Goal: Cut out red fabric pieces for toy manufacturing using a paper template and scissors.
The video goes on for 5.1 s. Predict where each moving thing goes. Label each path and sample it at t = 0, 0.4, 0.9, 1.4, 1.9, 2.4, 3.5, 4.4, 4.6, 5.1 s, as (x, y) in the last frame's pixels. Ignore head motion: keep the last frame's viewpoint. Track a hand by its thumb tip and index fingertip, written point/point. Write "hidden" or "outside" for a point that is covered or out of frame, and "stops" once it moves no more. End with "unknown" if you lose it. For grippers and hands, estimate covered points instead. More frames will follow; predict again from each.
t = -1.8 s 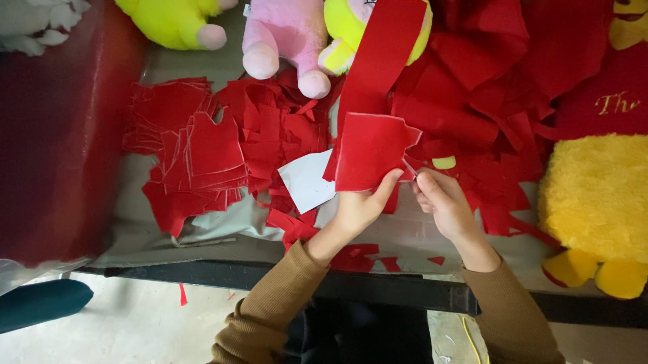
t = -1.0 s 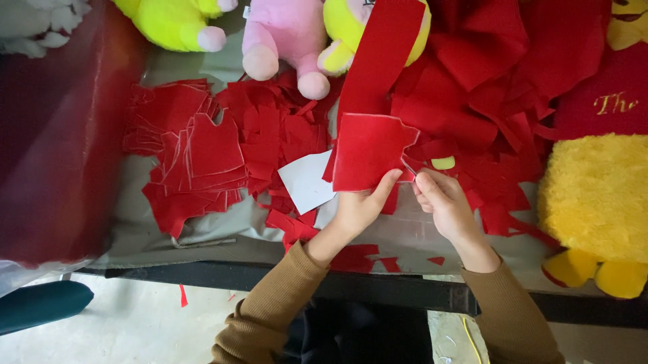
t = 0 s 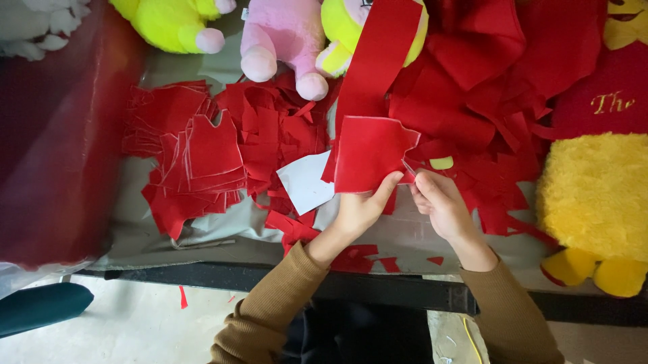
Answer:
red vest-shaped fabric piece: (373, 154) (373, 154) (372, 155) (371, 156) (377, 159) (376, 162) (375, 156) (376, 157) (393, 145) (387, 155)
black-handled thread snips: (413, 172) (413, 172) (413, 172) (412, 171) (415, 172) (414, 171) (429, 174) (439, 167) (459, 161) (455, 165)
left hand: (402, 173)/(391, 154) (402, 172)/(390, 155) (401, 172)/(390, 154) (400, 174)/(389, 155) (410, 179)/(397, 171) (411, 178)/(398, 171) (400, 173)/(391, 159) (398, 167)/(390, 158) (388, 160)/(387, 154) (350, 162)/(359, 138)
right hand: (418, 175)/(413, 196) (418, 174)/(415, 195) (418, 172)/(414, 195) (417, 171)/(415, 197) (419, 173)/(412, 194) (418, 171)/(413, 194) (409, 182)/(410, 180) (416, 174)/(417, 170) (440, 164)/(436, 161) (439, 168)/(433, 168)

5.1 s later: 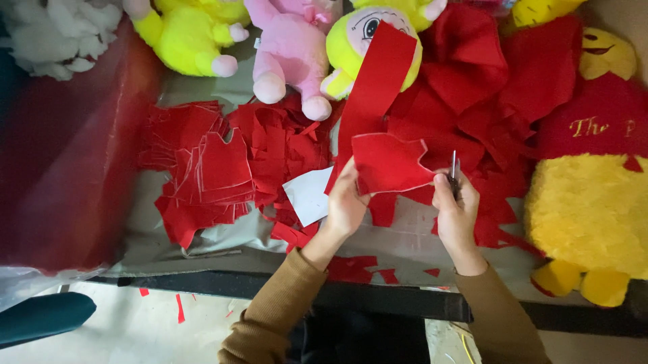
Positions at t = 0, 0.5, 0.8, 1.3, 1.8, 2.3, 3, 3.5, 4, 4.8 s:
red vest-shaped fabric piece: (390, 164) (369, 186) (384, 199) (391, 207) (388, 179) (362, 171) (220, 174) stops
black-handled thread snips: (454, 175) (428, 183) (437, 188) (445, 186) (443, 186) (421, 186) (435, 179) (459, 177) (426, 184) (420, 187)
long red fabric strip: (369, 107) (369, 107) (369, 107) (369, 107) (369, 107) (369, 107) (369, 107) (369, 107) (367, 127) (381, 140)
left hand: (354, 168)/(363, 147) (365, 182)/(358, 173) (375, 204)/(381, 190) (397, 211)/(395, 195) (380, 186)/(383, 169) (359, 178)/(351, 165) (218, 170)/(190, 152) (242, 156)/(222, 142) (352, 177)/(341, 162) (351, 172)/(350, 147)
right hand: (439, 177)/(433, 177) (414, 184)/(410, 187) (424, 189)/(422, 193) (430, 185)/(422, 186) (420, 190)/(421, 189) (422, 190)/(407, 195) (433, 185)/(420, 189) (442, 173)/(447, 174) (415, 180)/(425, 178) (410, 187)/(410, 188)

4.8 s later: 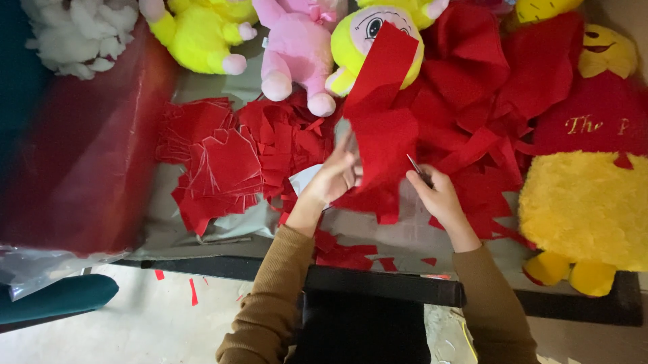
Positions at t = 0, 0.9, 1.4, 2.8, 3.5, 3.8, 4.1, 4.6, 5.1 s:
black-handled thread snips: (421, 173) (432, 164) (421, 174) (410, 174) (404, 178) stops
long red fabric strip: (381, 123) (379, 139) (366, 131) stops
left hand: (353, 158)/(352, 135) (377, 167)/(379, 165) (339, 144)/(327, 134) (366, 151)/(364, 142) (380, 161)/(377, 156) (383, 163)/(378, 159) (392, 170)/(387, 165) stops
right hand: (411, 173)/(411, 174) (423, 167)/(422, 177) (410, 181)/(409, 174) (411, 179)/(404, 171) (408, 181)/(400, 178) (405, 186)/(400, 184) (395, 180)/(394, 181) (393, 179)/(391, 181) (392, 187)/(391, 180)

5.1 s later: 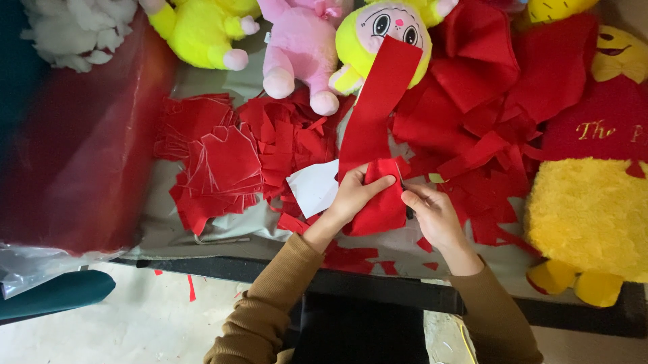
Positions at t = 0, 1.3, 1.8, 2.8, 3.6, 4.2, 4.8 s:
black-handled thread snips: (404, 187) (411, 184) (427, 180) (413, 176) (435, 179) (461, 183) (449, 174)
left hand: (396, 178)/(392, 175) (400, 188)/(397, 184) (408, 219)/(413, 177) (365, 155)/(348, 121) (350, 163)/(338, 137) (393, 198)/(392, 163) (411, 205)/(413, 168)
right hand: (395, 193)/(393, 186) (403, 183)/(400, 179) (408, 188)/(419, 179) (400, 177)/(407, 177) (430, 187)/(437, 171) (444, 179)/(442, 173) (430, 180)/(447, 166)

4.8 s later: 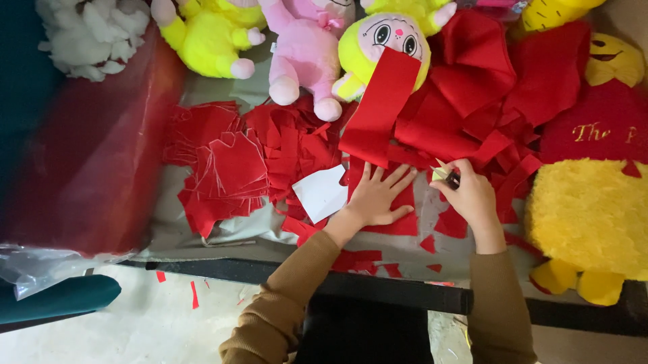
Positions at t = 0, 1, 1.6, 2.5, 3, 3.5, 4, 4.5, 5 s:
black-handled thread snips: (450, 178) (406, 200) (411, 199) (411, 200) (423, 188) (457, 170) (452, 173) (432, 172) hidden
white paper template: (321, 192) (321, 192) (321, 192) (324, 198) (317, 172) (371, 176) (381, 196) (388, 194) (390, 192)
yellow tailor's chalk: (440, 175) hidden hidden hidden hidden (438, 175) (437, 178) (460, 165) (411, 183)
left hand: (413, 208)/(415, 172) (372, 133)/(380, 125) (390, 167)/(389, 148) (333, 219)/(313, 183) (289, 167)/(292, 164) (368, 192)/(370, 186) (366, 215)/(374, 187) (381, 218)/(373, 179) (377, 225)/(379, 173)
right hand: (431, 184)/(448, 170) (398, 210)/(398, 201) (400, 207)/(401, 195) (400, 208)/(398, 196) (410, 190)/(412, 181) (445, 169)/(457, 168) (438, 174)/(454, 168) (450, 167)/(461, 159) (412, 187)/(414, 163)

